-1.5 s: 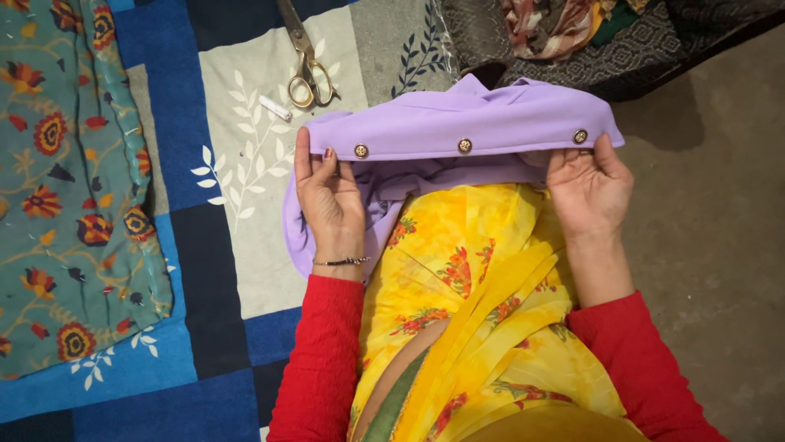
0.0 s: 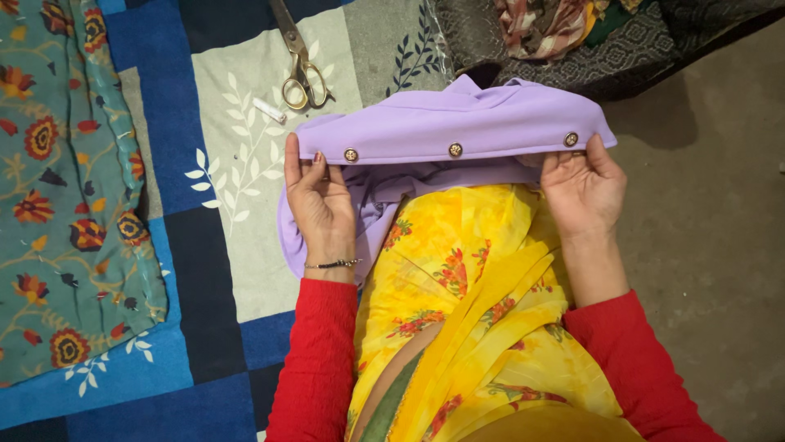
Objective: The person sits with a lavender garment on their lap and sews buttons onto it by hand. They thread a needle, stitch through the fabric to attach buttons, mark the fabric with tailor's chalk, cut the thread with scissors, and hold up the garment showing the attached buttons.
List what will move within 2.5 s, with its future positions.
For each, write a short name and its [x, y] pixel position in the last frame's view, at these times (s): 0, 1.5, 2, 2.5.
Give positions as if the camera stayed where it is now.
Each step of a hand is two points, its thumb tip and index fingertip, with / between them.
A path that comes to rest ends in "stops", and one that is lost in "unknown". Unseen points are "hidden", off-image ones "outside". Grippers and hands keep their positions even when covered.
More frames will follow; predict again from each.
lavender garment with buttons: [432, 135] [422, 150] [409, 157] [409, 157]
right hand: [598, 137]/[593, 123] [610, 128]/[564, 148] [669, 112]/[598, 110] [687, 119]/[615, 114]

